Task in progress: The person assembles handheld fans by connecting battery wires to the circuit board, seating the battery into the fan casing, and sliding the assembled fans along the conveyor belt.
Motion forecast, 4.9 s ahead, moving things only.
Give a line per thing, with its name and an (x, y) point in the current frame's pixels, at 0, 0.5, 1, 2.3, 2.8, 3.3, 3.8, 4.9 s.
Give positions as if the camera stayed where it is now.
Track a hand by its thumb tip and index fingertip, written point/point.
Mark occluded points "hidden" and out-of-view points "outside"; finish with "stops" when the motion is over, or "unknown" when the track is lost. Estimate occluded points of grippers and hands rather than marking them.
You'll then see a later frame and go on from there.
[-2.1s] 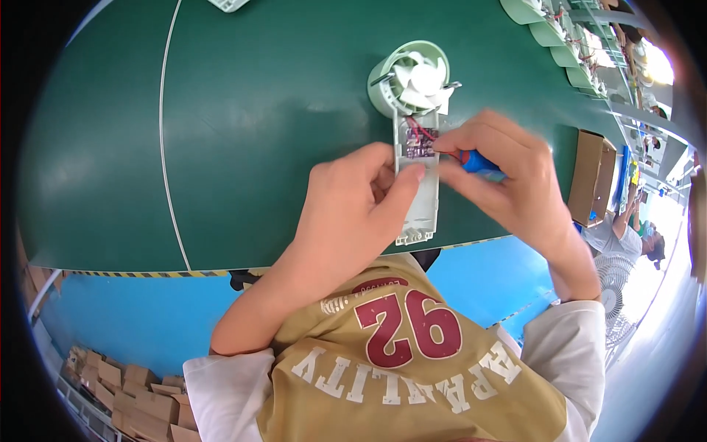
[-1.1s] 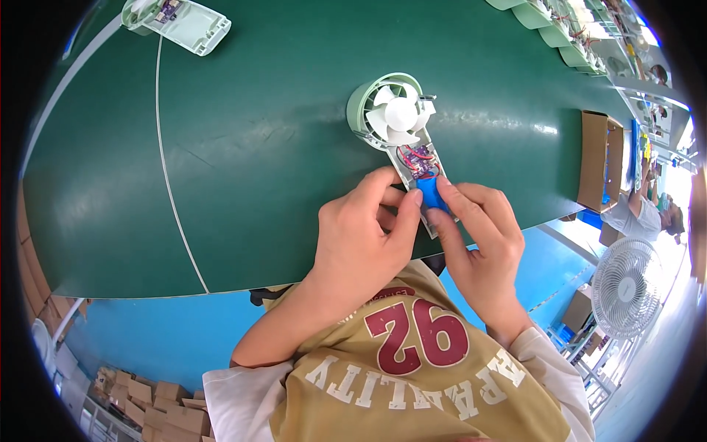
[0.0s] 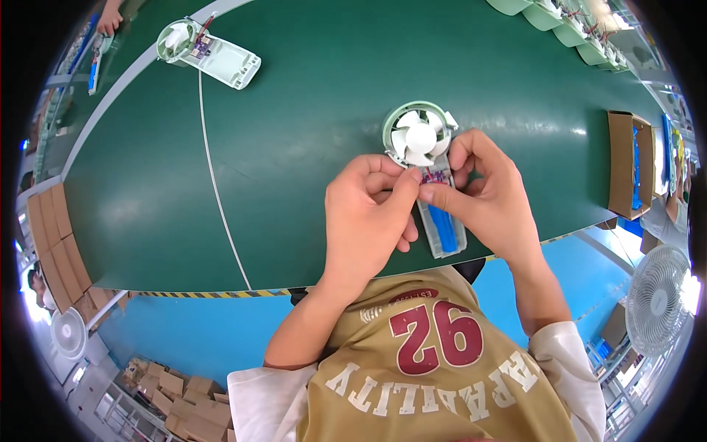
pale green handheld fan: (431, 171) (432, 191) (434, 141) hidden hidden hidden hidden hidden
blue cylindrical battery: (443, 227) (443, 245) (442, 211) hidden hidden hidden hidden hidden
pale green handheld fan: (207, 51) (207, 51) (207, 51) (418, 143) stops
left hand: (417, 177)/(399, 178) (420, 199)/(390, 193) (422, 160)/(401, 162) (422, 93)/(414, 53) (444, 180)/(441, 162) (439, 178)/(432, 162) (428, 166)/(424, 161) (424, 164)/(416, 156)
right hand: (426, 194)/(438, 159) (438, 210)/(444, 147) (440, 158)/(430, 109) (443, 138)/(452, 147) (445, 148)/(441, 164) (444, 148)/(438, 157) (434, 145)/(430, 156) (437, 151)/(432, 154)

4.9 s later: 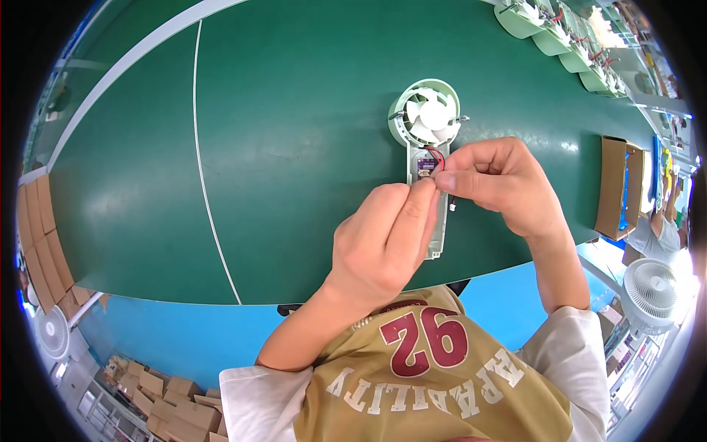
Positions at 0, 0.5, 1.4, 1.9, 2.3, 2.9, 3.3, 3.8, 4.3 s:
left hand: (427, 188)/(421, 181) (426, 197)/(411, 208) (425, 209)/(402, 199) (445, 206)/(436, 199) (439, 211)/(430, 202) (438, 212)/(412, 198) (430, 205)/(410, 212) (430, 205)/(414, 214) (422, 188)/(411, 193)
right hand: (441, 176)/(434, 177) (442, 170)/(438, 162) (473, 172)/(467, 166) (455, 184)/(449, 193) (451, 188)/(445, 194) (462, 171)/(461, 170) (459, 170)/(460, 163) (460, 173)/(458, 166) (485, 154)/(481, 144)

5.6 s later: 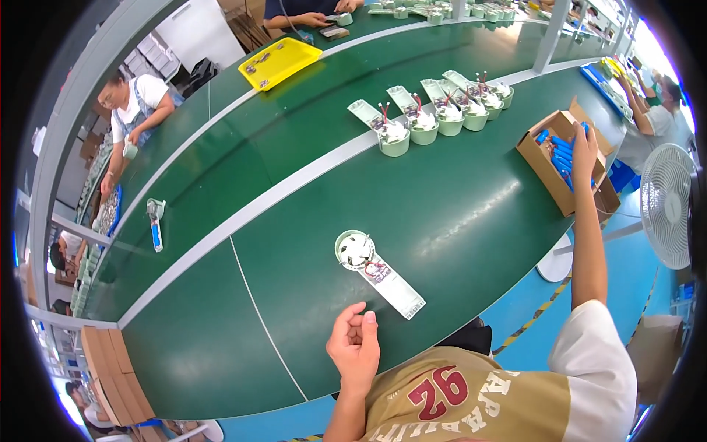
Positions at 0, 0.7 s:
left hand: (371, 314)/(364, 304) (415, 320)/(411, 311)
right hand: (576, 124)/(570, 130) (418, 317)/(417, 308)

